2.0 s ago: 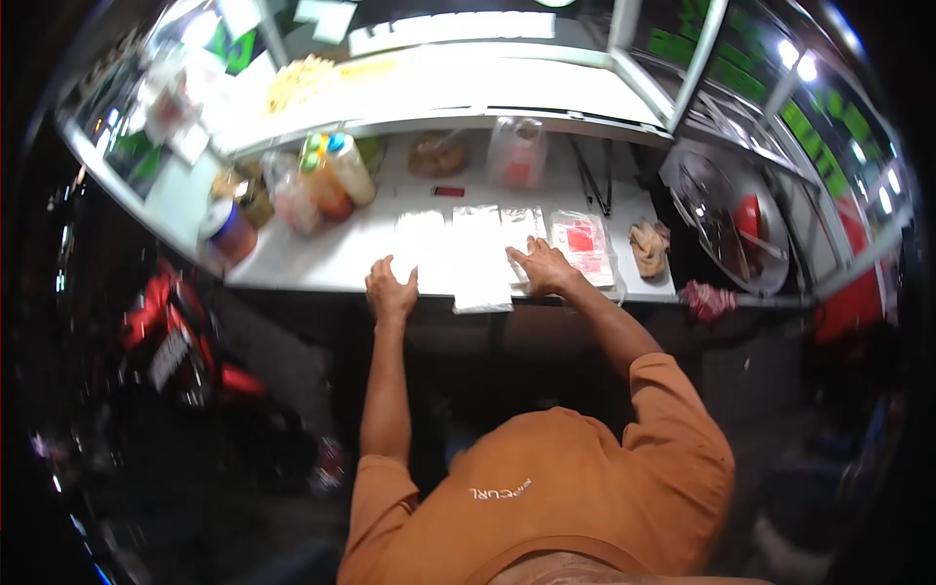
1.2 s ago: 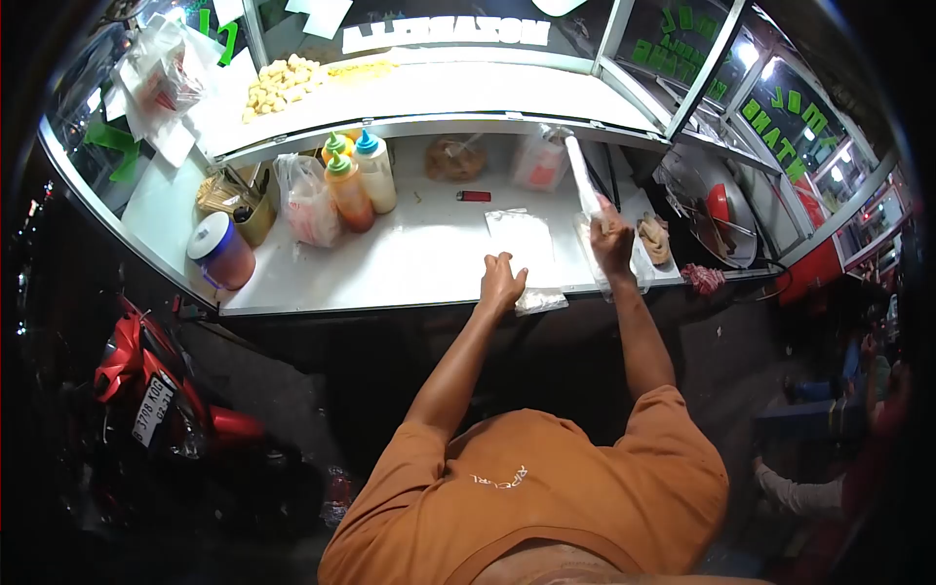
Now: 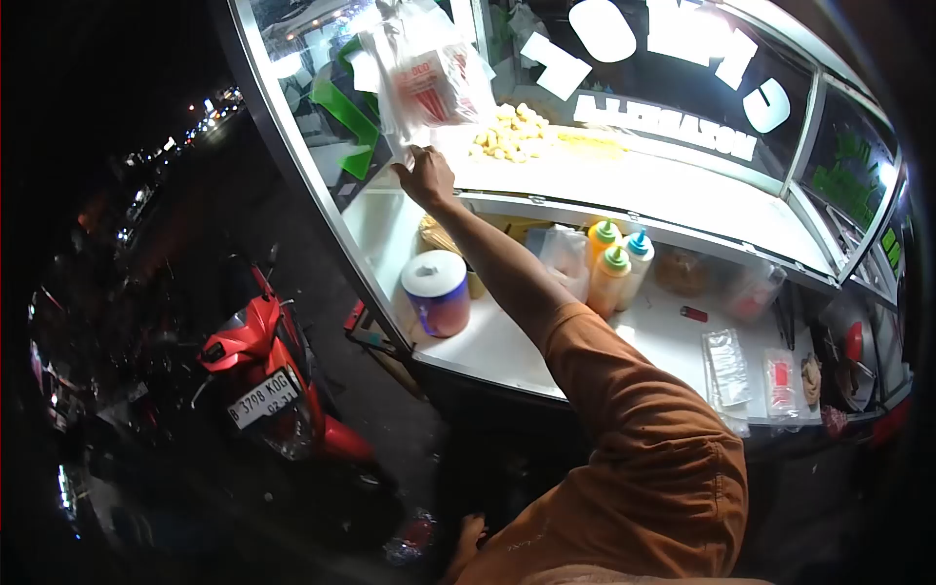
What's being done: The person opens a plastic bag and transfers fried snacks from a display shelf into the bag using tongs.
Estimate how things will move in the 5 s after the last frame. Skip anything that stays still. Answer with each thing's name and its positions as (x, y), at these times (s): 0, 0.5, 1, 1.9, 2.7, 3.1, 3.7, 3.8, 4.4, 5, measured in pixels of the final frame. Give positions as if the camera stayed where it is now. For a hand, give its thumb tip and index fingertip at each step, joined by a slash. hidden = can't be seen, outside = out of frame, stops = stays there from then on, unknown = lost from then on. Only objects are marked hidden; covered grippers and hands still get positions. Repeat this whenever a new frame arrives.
clear plastic bag: (402, 124) (406, 129) (416, 145) (603, 435) (689, 413) (688, 384) (650, 373) (622, 373) (510, 326) (516, 334)
black tongs: (787, 319) (787, 319) (787, 319) (787, 319) (787, 319) (787, 319) (801, 309) (812, 325) (618, 155) (585, 125)
left hand: (483, 513)/(481, 512) (451, 472)/(451, 471) (478, 477)/(477, 476) (570, 433)/(584, 422) (661, 400)/(682, 373) (658, 419)/(653, 382) (603, 415)/(608, 371) (564, 413)/(569, 370) (468, 344)/(463, 312) (478, 346)/(469, 313)
right hand: (397, 163)/(411, 149) (420, 140)/(425, 146) (412, 238)/(426, 235) (664, 393)/(673, 374) (690, 401)/(681, 386) (780, 336)/(774, 338) (800, 326)/(808, 316) (816, 344)/(824, 331) (657, 179)/(644, 154) (614, 140)/(602, 128)

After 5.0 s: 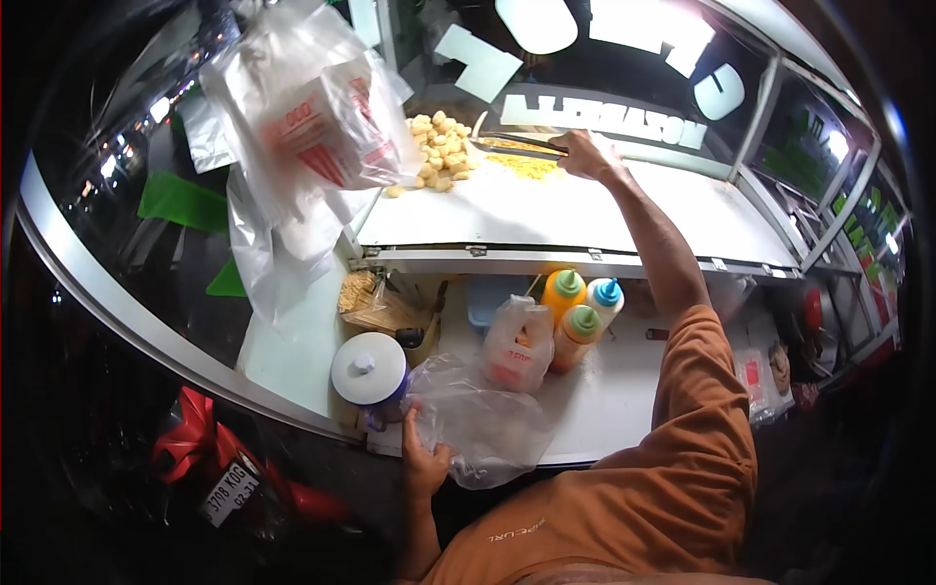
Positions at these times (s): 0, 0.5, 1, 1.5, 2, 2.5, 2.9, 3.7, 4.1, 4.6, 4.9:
clear plastic bag: (480, 421) (607, 448) (517, 423) (515, 419) (513, 428) (495, 441) (484, 420) (465, 406) (459, 400) stops
black tongs: (529, 145) (675, 194) (524, 182) (455, 153) (495, 154) (560, 397) (538, 375) (552, 178) (464, 145) (465, 153) (473, 154)
bunch of fried snack balls: hidden hidden hidden hidden (442, 169) (494, 436) (489, 418) (463, 398) (455, 391) stops
left hand: (440, 442)/(420, 407) (551, 473)/(546, 424) (472, 468)/(451, 426) (458, 437)/(438, 396) (460, 430)/(445, 384) (448, 459)/(435, 407) (437, 442)/(429, 396) (419, 421)/(420, 390) (465, 426)/(410, 391) (450, 433)/(426, 395) (438, 426)/(410, 383)
right hand: (568, 161)/(550, 145) (688, 223)/(695, 211) (556, 191)/(543, 162) (475, 161)/(474, 158) (538, 160)/(524, 140) (634, 365)/(603, 349) (598, 347)/(578, 332) (613, 200)/(602, 149) (483, 141)/(486, 135) (481, 163)/(485, 156) (489, 165)/(497, 152)

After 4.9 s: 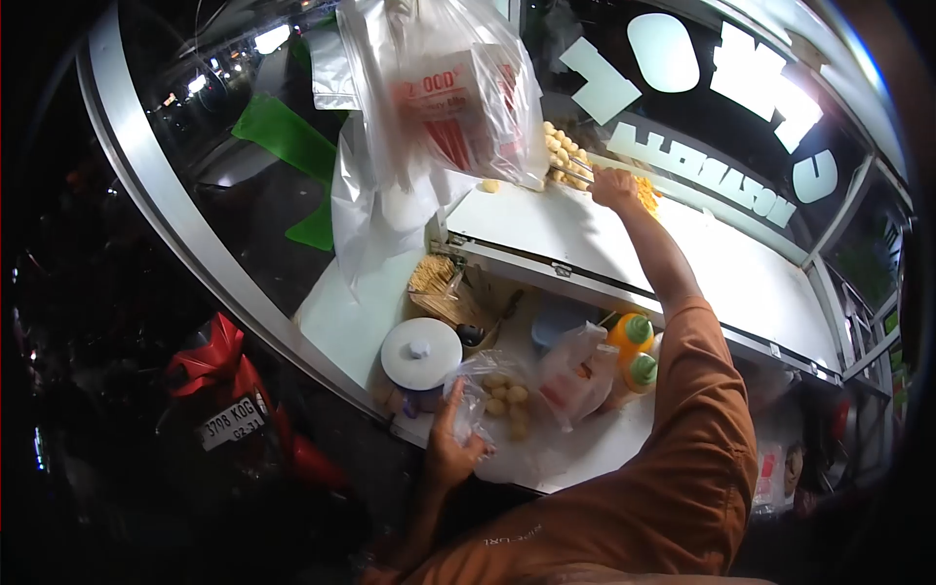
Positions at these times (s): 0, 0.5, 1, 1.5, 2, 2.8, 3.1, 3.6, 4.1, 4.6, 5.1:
clear plastic bag: (505, 409) (507, 407) (515, 433) (513, 423) (502, 409) (500, 415) (500, 413) (502, 428) (498, 414) (491, 398) (499, 404)
black tongs: (578, 173) (605, 213) (543, 412) (596, 394) (597, 195) (603, 194) (605, 229) (537, 416) (580, 194) (574, 182) (570, 170)
bunch of fried snack balls: (506, 402) (506, 404) (508, 430) (505, 416) (498, 409) (497, 412) (500, 411) (498, 426) (497, 412) (491, 398) (498, 402)
left hand: (475, 432)/(462, 382) (466, 403)/(464, 350) (483, 430)/(482, 371) (477, 408)/(467, 366) (465, 417)/(467, 373) (464, 417)/(467, 370) (464, 406)/(462, 361) (460, 431)/(451, 375) (451, 414)/(444, 361) (441, 401)/(440, 352) (448, 400)/(448, 350)
right hand: (591, 188)/(601, 177) (642, 239)/(641, 211) (582, 412)/(578, 392) (669, 390)/(645, 367) (611, 212)/(636, 215) (616, 205)/(632, 222) (643, 243)/(656, 258) (585, 419)/(582, 395) (618, 224)/(619, 195) (546, 169)/(550, 164) (579, 184)/(591, 171)

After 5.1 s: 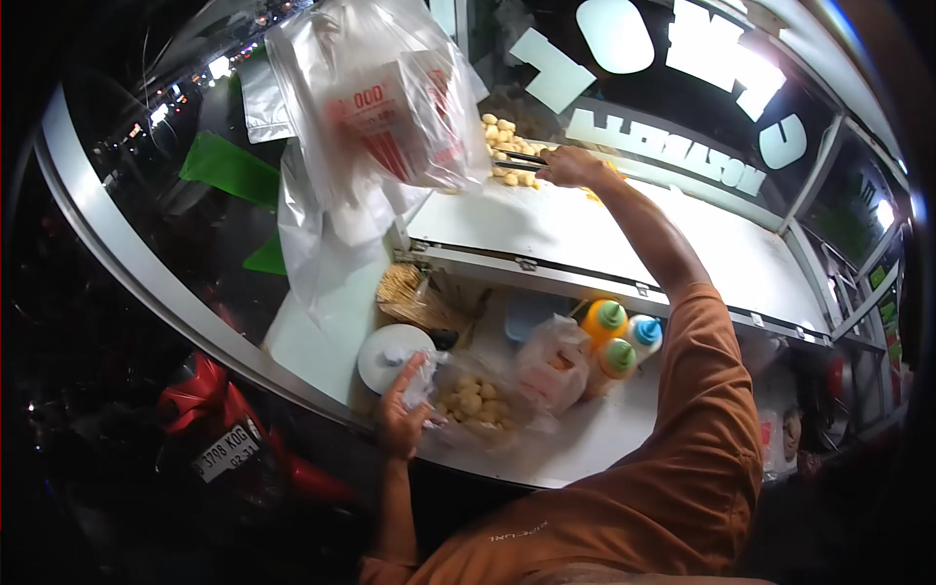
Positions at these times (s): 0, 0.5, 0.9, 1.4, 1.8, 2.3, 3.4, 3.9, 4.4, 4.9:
clear plastic bag: (477, 405) (480, 418) (483, 431) (462, 418) (455, 404) (460, 406) (473, 418) (459, 398) (462, 395) (469, 412)
black tongs: (526, 162) (558, 303) (504, 407) (605, 206) (575, 181) (548, 161) (572, 232) (572, 191) (552, 188) (562, 178)
bunch of fried snack balls: (475, 404) (481, 415) (482, 425) (462, 415) (452, 400) (457, 402) (470, 415) (454, 397) (458, 394) (469, 406)
left hand: (426, 406)/(419, 357) (432, 408)/(418, 352) (433, 419)/(422, 365) (418, 417)/(410, 367) (410, 412)/(407, 360) (412, 411)/(408, 360) (417, 423)/(407, 366) (409, 413)/(405, 359) (411, 408)/(410, 353) (417, 410)/(410, 358)
right hand: (537, 176)/(548, 162) (609, 317)/(604, 294) (543, 402)/(534, 387) (630, 239)/(622, 178) (538, 170)/(538, 155) (553, 173)/(562, 161) (624, 261)/(606, 218) (545, 184)/(568, 193) (533, 185)/(554, 189) (576, 193)/(586, 201)

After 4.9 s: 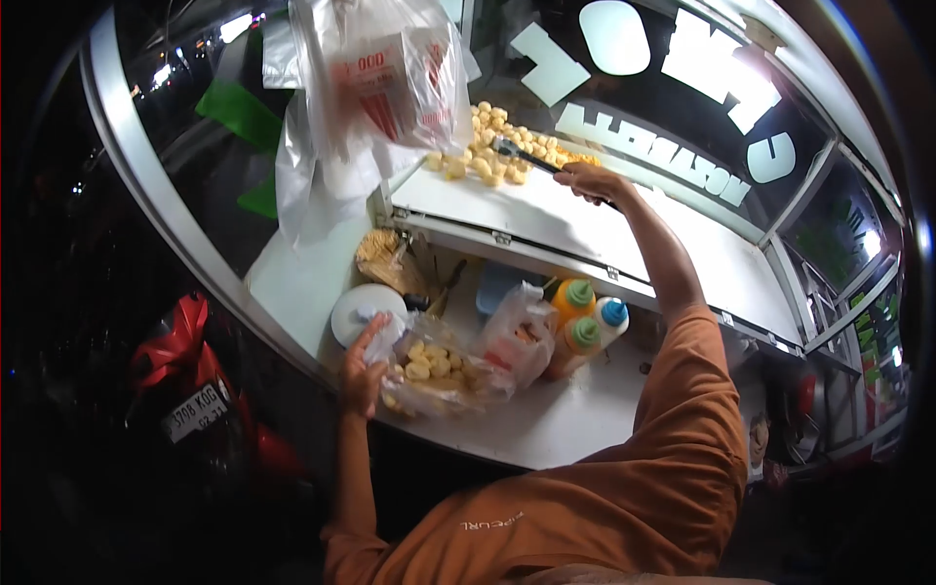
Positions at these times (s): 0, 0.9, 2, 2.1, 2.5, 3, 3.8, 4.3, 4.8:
clear plastic bag: (434, 373) (433, 387) (430, 366) (431, 369) (433, 382) (438, 396) (423, 374) (424, 361) (429, 374)
black tongs: (544, 162) (527, 255) (495, 136) (499, 134) (517, 182) (448, 375) (534, 158) (523, 152) (528, 150)
bunch of fried snack balls: (434, 367) (429, 379) (430, 371) (431, 372) (429, 374) (436, 390) (423, 376) stops
left hand: (383, 367)/(382, 315) (375, 389)/(372, 332) (367, 372)/(371, 320) (369, 375)/(373, 321) (376, 372)/(376, 320) (378, 387)/(376, 330) (361, 382)/(365, 330) (364, 367)/(368, 320) (367, 377)/(372, 321)
right hand: (556, 177)/(566, 187) (561, 287)/(550, 229) (502, 148)/(505, 143) (506, 147)/(514, 138) (550, 201)/(547, 187) (486, 375)/(467, 359) (544, 185)/(546, 145) (520, 144)/(522, 146) (547, 176)/(541, 146)

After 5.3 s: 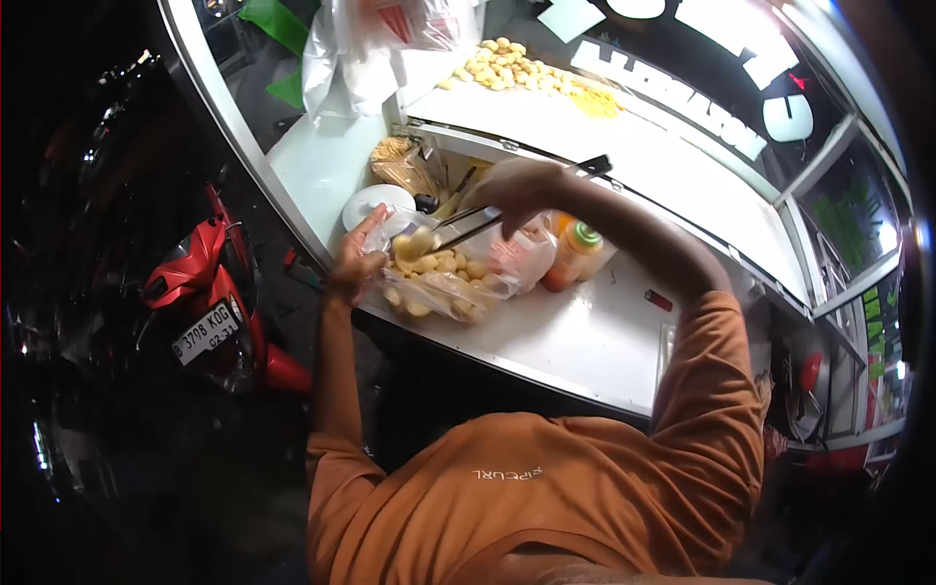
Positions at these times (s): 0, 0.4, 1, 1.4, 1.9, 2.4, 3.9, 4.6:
clear plastic bag: (436, 275) (441, 278) (453, 275) (450, 284) stops
black tongs: (475, 222) (504, 252) (557, 193) (560, 182) (555, 151) (543, 154) (446, 167) (504, 177)
left hand: (383, 257)/(385, 207) (381, 264)/(381, 216) (394, 291)/(392, 232) (398, 291)/(400, 241) (475, 195)/(472, 180) (446, 176)/(444, 181) (431, 184)/(429, 189) (429, 186)/(434, 188)
right hand: (510, 234)/(487, 212) (558, 275)/(558, 260) (532, 251)/(544, 235) (588, 232)/(591, 178) (574, 172)/(579, 144) (575, 174)/(557, 141) (469, 185)/(471, 186) (540, 208)/(545, 206)

